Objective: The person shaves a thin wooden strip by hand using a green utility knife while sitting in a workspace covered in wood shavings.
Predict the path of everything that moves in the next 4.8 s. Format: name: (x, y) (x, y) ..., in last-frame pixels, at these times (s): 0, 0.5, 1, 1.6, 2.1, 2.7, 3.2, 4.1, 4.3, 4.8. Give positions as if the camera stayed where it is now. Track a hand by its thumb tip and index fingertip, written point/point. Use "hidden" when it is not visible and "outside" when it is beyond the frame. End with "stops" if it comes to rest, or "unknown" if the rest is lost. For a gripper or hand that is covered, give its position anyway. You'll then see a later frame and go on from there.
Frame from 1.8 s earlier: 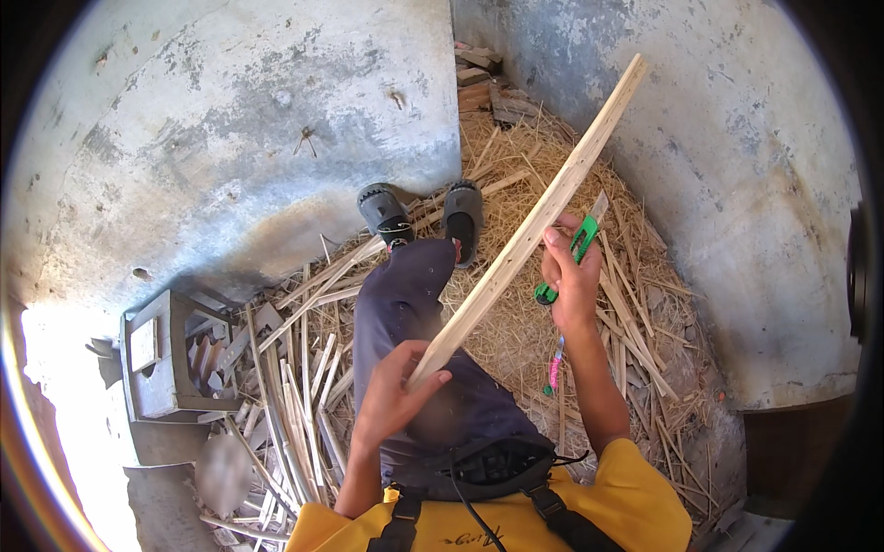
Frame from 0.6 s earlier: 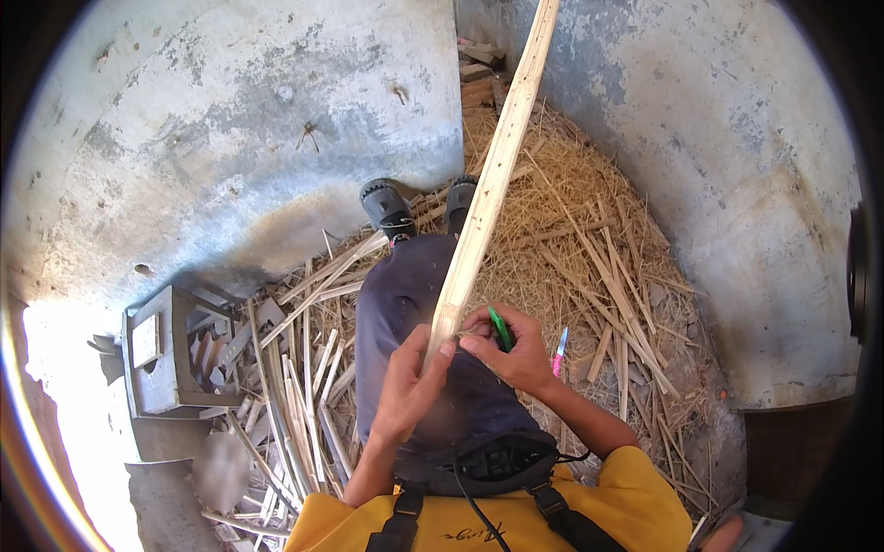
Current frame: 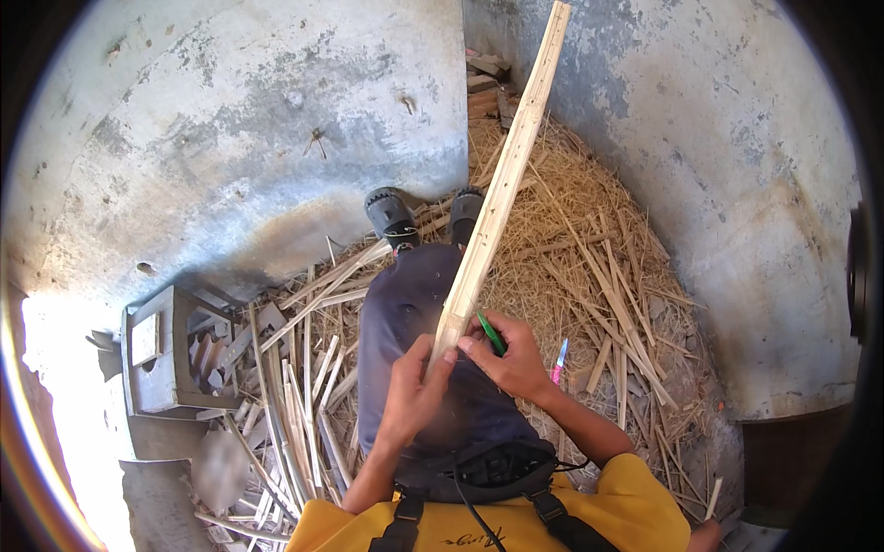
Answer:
long pale wooden strip: (495, 210) (486, 216) (480, 232) (483, 236) (478, 238) (459, 232) (468, 226) (463, 258) (460, 262) (426, 232)
green utility knife: (495, 337) (486, 338) (486, 349) (492, 353) (512, 342) (487, 352) (486, 343) (487, 330) (485, 327) (467, 324)
left hand: (452, 351)/(453, 350) (450, 349)/(451, 351) (450, 350)/(453, 354) (452, 353)/(457, 357) (455, 353)/(458, 357) (463, 366)/(457, 352) (456, 353)/(457, 352) (439, 358)/(430, 366) (437, 358)/(427, 362) (439, 341)/(448, 354)
right hand: (462, 343)/(463, 335) (462, 341)/(465, 333) (457, 354)/(472, 341) (460, 355)/(477, 345) (481, 352)/(490, 337) (467, 364)/(472, 339) (465, 353)/(473, 329) (460, 351)/(468, 328) (458, 347)/(464, 324) (445, 335)/(452, 313)

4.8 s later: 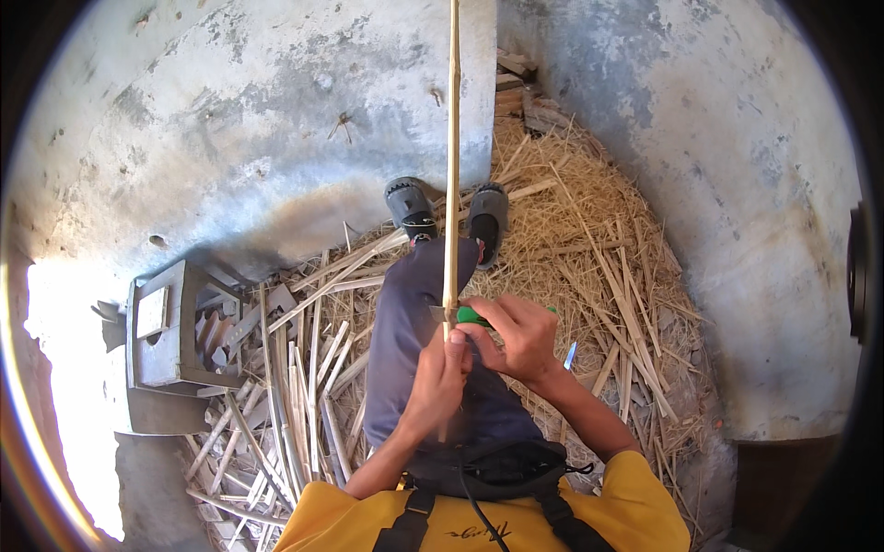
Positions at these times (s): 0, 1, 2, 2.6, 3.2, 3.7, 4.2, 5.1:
long pale wooden strip: (452, 221) (466, 242) (471, 209) (482, 218) (484, 256) (476, 289) (517, 265) (512, 218)
green utility knife: (486, 315) (489, 293) (493, 273) (499, 274) (549, 218) (602, 223) (563, 276) (513, 334)
left hand: (457, 330)/(463, 344) (439, 325)/(426, 328) (460, 306)/(448, 306) (455, 321)/(443, 321) (455, 367)/(441, 355) (435, 388)/(417, 391) (450, 375)/(433, 378) (461, 360)/(443, 366)
right hand: (463, 324)/(472, 303) (461, 311)/(475, 289) (470, 280)/(485, 261) (478, 288)/(493, 265) (531, 208)/(541, 196) (586, 219)/(597, 219) (548, 260)/(537, 251) (490, 344)/(499, 322)

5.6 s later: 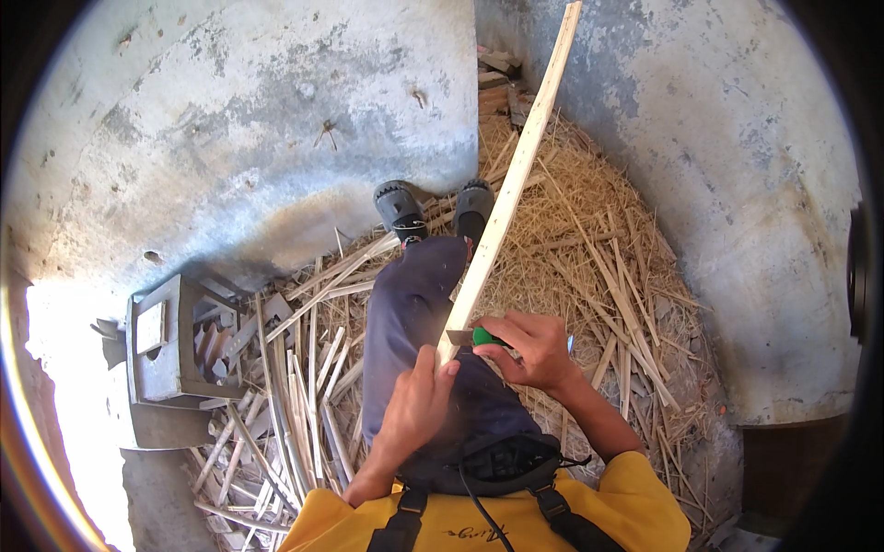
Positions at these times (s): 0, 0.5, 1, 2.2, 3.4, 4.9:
long pale wooden strip: (497, 225) (485, 224) (469, 264) (498, 218) (470, 236) (507, 231)
green utility knife: (496, 338) (494, 321) (553, 185) (494, 341) (498, 271) (544, 231)
left hand: (456, 363)/(437, 367) (446, 372)/(429, 374) (428, 395)/(412, 399) (450, 361)/(436, 363) (426, 386)/(409, 390) (435, 379)/(415, 367)
right hand: (474, 350)/(481, 325) (475, 329)/(481, 305) (539, 179)/(539, 180) (473, 352)/(479, 330) (473, 291)/(478, 274) (522, 200)/(506, 194)

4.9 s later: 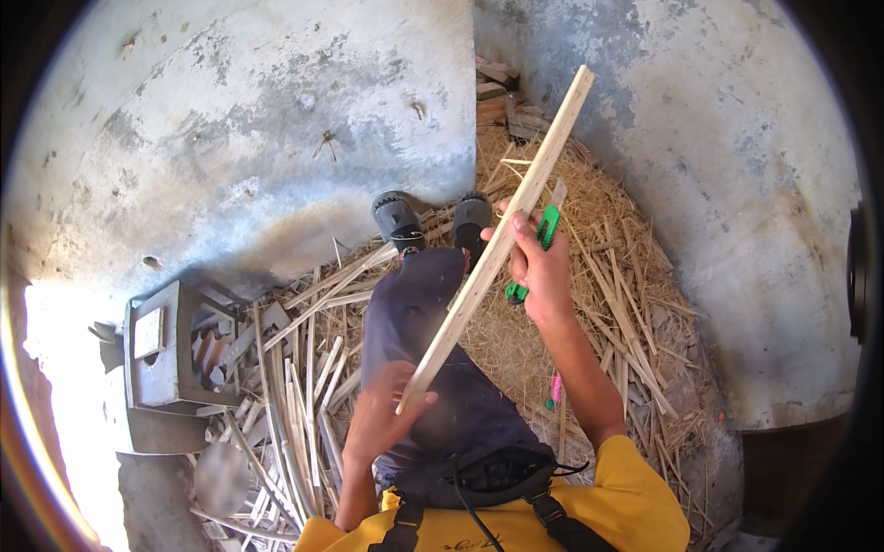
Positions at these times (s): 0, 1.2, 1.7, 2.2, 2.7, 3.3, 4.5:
long pale wooden strip: (503, 243) (491, 224) (483, 229) (479, 234) (462, 273) (480, 271) (511, 242)
green utility knife: (540, 243) (511, 295) (497, 313) (500, 306) (532, 219) (555, 260) (554, 268)
left hand: (432, 389)/(412, 377) (455, 374)/(428, 371) (453, 378)/(418, 381) (446, 383)/(416, 388) (428, 409)/(404, 408) (416, 398)/(414, 408) (455, 359)/(449, 374)
right hand: (518, 213)/(502, 206) (486, 302)/(495, 279) (478, 324)/(486, 298) (480, 316)/(488, 291) (518, 221)/(524, 211) (548, 234)/(533, 227) (539, 270)/(530, 255)

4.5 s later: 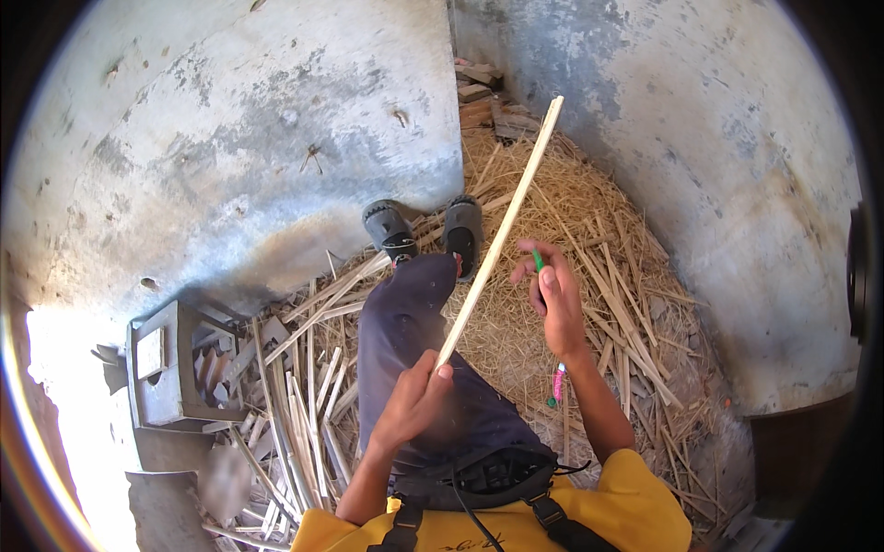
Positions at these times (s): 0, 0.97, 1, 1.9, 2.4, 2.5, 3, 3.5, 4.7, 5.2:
long pale wooden strip: (497, 244) (492, 239) (492, 239) (464, 257) (453, 281) (454, 270) (480, 255) (468, 261) (491, 310) (458, 302)
green utility knife: (540, 268) (487, 341) (487, 341) (503, 280) (579, 215) (563, 246) (495, 314) (488, 310) (545, 268) (546, 277)
left hand: (448, 363)/(444, 378) (447, 353)/(445, 364) (448, 354)/(444, 365) (431, 364)/(424, 372) (414, 390)/(409, 404) (414, 383)/(409, 399) (429, 368)/(429, 381) (424, 376)/(427, 384) (408, 374)/(451, 390) (441, 342)/(451, 371)
right hand: (524, 270)/(516, 256) (469, 352)/(473, 328) (469, 352)/(472, 328) (476, 295)/(482, 271) (568, 212)/(564, 214) (546, 242)/(544, 241) (475, 325)/(481, 304) (470, 317)/(478, 298) (529, 255)/(521, 253) (520, 283)/(519, 259)

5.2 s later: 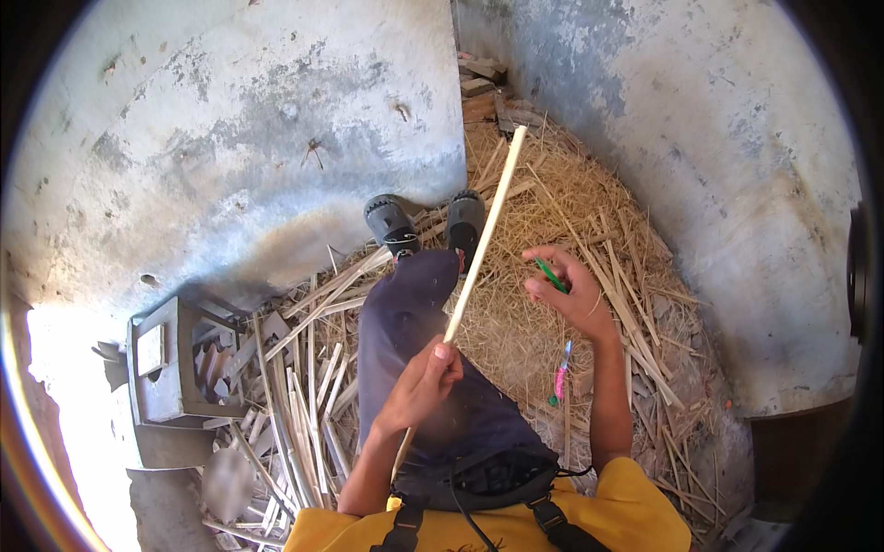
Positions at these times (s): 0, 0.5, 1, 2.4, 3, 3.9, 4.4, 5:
long pale wooden strip: (463, 301) (458, 331) (464, 323) (422, 383) (438, 345) (423, 387) (412, 358) (436, 341)
green utility knife: (552, 276) (547, 322) (511, 329) (614, 206) (492, 337) (555, 231) (547, 259) (487, 336)
left hand: (444, 341)/(454, 371) (454, 349)/(439, 364) (458, 352)/(442, 363) (431, 394)/(413, 399) (449, 363)/(420, 375) (432, 396)/(416, 399) (424, 374)/(397, 387) (439, 355)/(424, 372)
right hand: (526, 281)/(525, 257) (531, 328)/(543, 322) (494, 340)/(501, 316) (605, 206)/(595, 203) (474, 349)/(482, 324) (538, 230)/(543, 226) (529, 258)/(530, 249) (466, 349)/(472, 324)

